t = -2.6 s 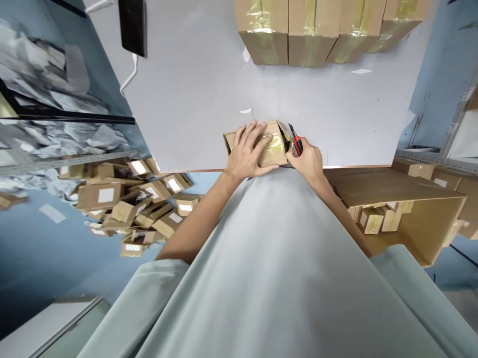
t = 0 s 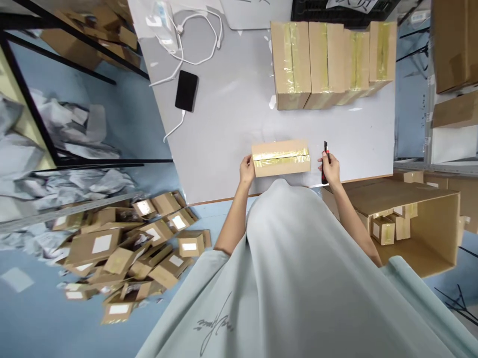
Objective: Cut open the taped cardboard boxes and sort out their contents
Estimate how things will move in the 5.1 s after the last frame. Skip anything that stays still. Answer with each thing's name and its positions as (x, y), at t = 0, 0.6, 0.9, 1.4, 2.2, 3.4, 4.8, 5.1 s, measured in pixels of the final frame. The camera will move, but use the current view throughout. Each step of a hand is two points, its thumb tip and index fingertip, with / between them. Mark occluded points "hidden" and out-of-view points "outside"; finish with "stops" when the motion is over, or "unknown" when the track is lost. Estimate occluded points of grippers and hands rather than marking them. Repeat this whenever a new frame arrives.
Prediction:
taped cardboard box: (281, 158) (280, 158) (281, 161) (280, 155) (283, 163) (290, 168) (281, 173) (279, 169)
red and black utility knife: (325, 163) (330, 141) (335, 158) stops
magenta paperback book: hidden hidden hidden hidden (281, 159) (293, 164) (335, 158) (366, 144)
left hand: (252, 154)/(254, 156) (251, 164)/(244, 158) (254, 178)/(247, 167) (260, 184)/(258, 171) (264, 177)/(261, 171) (282, 159)/(287, 161) (279, 167)/(286, 167) (294, 168)/(295, 154)
right hand: (322, 151)/(319, 157) (314, 151)/(314, 142) (302, 156)/(298, 141) (298, 130)/(302, 121) (305, 176)/(305, 166) (308, 163)/(304, 158) (361, 166)/(359, 161) (419, 154)/(414, 147)

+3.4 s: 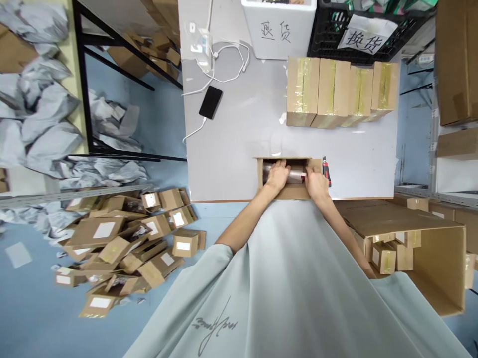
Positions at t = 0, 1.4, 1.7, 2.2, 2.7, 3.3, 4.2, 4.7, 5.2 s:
taped cardboard box: (290, 178) (280, 181) (277, 177) (261, 209) stops
magenta paperback book: (294, 176) (327, 172) (354, 162) (284, 142) (292, 136) (294, 151) (298, 163) (294, 166) (289, 155)
left hand: (285, 170)/(289, 172) (280, 176)/(287, 177) (293, 179)/(297, 166) (253, 135)/(257, 132) (277, 154)/(284, 147) (263, 167)/(273, 160) (276, 169)/(265, 149) (278, 178)/(278, 174) (297, 195)/(301, 185)
right hand: (308, 176)/(305, 171) (348, 181)/(348, 176) (396, 175)/(396, 169) (310, 172)/(312, 166) (318, 154)/(296, 163) (316, 162)/(312, 148) (315, 166)/(306, 165) (314, 168)/(308, 163) (291, 173)/(288, 166)

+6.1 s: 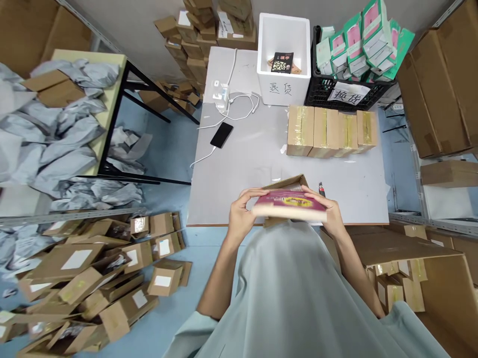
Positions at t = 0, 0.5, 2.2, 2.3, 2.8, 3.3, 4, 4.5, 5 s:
taped cardboard box: (288, 186) (288, 186) (288, 186) (288, 186) (288, 186) (288, 186) (285, 198) (259, 213) (94, 300)
magenta paperback book: (289, 205) (287, 195) (317, 185) (315, 186) (285, 194) (281, 60) stops
left hand: (268, 200)/(266, 195) (266, 198)/(261, 190) (315, 213)/(320, 200) (307, 209)/(308, 196) (272, 200)/(272, 186) (246, 93)/(242, 63) (255, 197)/(260, 202) (227, 224)/(237, 222) (64, 338)/(95, 322)
right hand: (306, 203)/(302, 199) (306, 197)/(305, 181) (286, 202)/(281, 201) unknown

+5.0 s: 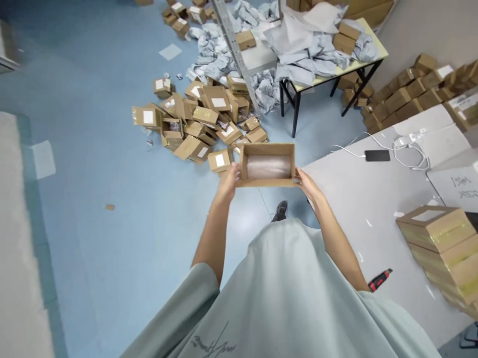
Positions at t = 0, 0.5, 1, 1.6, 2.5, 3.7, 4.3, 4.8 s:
taped cardboard box: (267, 165) (248, 176) stops
taped cardboard box: outside outside outside outside outside (372, 244) (374, 243) (375, 243)
left hand: (235, 160)/(240, 166) (249, 173)/(249, 176) (359, 228)/(351, 224) (434, 292)/(428, 285) (445, 296)/(432, 286) (346, 230)/(353, 219) (354, 222)/(352, 221) (351, 219)/(345, 224)
right hand: (294, 166)/(287, 170) (286, 174)/(282, 178) (410, 267)/(390, 259) (445, 308)/(442, 303) (460, 317)/(471, 333) (361, 258)/(365, 258) (374, 259)/(367, 255) (364, 265)/(362, 258)

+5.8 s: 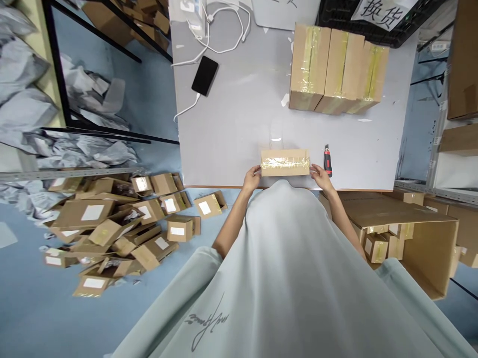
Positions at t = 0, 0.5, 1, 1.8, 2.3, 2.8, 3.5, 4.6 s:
taped cardboard box: (285, 162) (287, 159) (286, 158) (280, 161) (290, 159) (296, 157) (292, 159) (291, 161)
left hand: (262, 174)/(262, 165) (265, 173)/(268, 163) (264, 167)/(265, 163) (260, 160)/(259, 156) (265, 162)/(264, 157) (278, 160)/(277, 157) (264, 157)/(264, 154) (265, 162)/(264, 160)
right hand: (309, 171)/(308, 164) (305, 169)/(303, 163) (303, 166)/(304, 160) (302, 164)/(301, 158) (313, 165)/(313, 160) stops

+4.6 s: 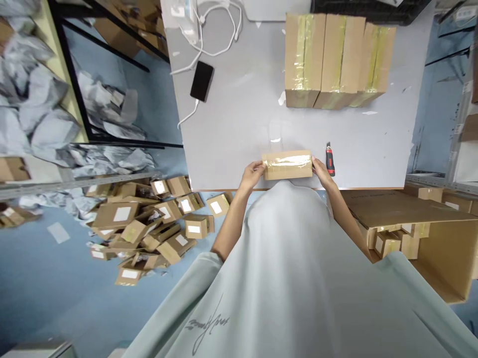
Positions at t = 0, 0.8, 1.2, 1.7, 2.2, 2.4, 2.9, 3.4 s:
red and black utility knife: (330, 160) (330, 160) (330, 160) (331, 156) (324, 159) (297, 162) (274, 168) (268, 169)
taped cardboard box: (288, 165) (306, 161) (306, 161) (306, 161) (290, 166) (283, 167) (280, 167) (279, 167)
row of three taped cardboard boxes: (341, 59) (339, 68) (363, 69) (368, 52) stops
left hand: (264, 166)/(264, 163) (300, 89)/(284, 81) (319, 89)/(306, 81) (293, 144)/(274, 128) (281, 171)/(266, 152) (277, 174)/(268, 156) (273, 177)/(272, 155) (272, 176)/(272, 155)

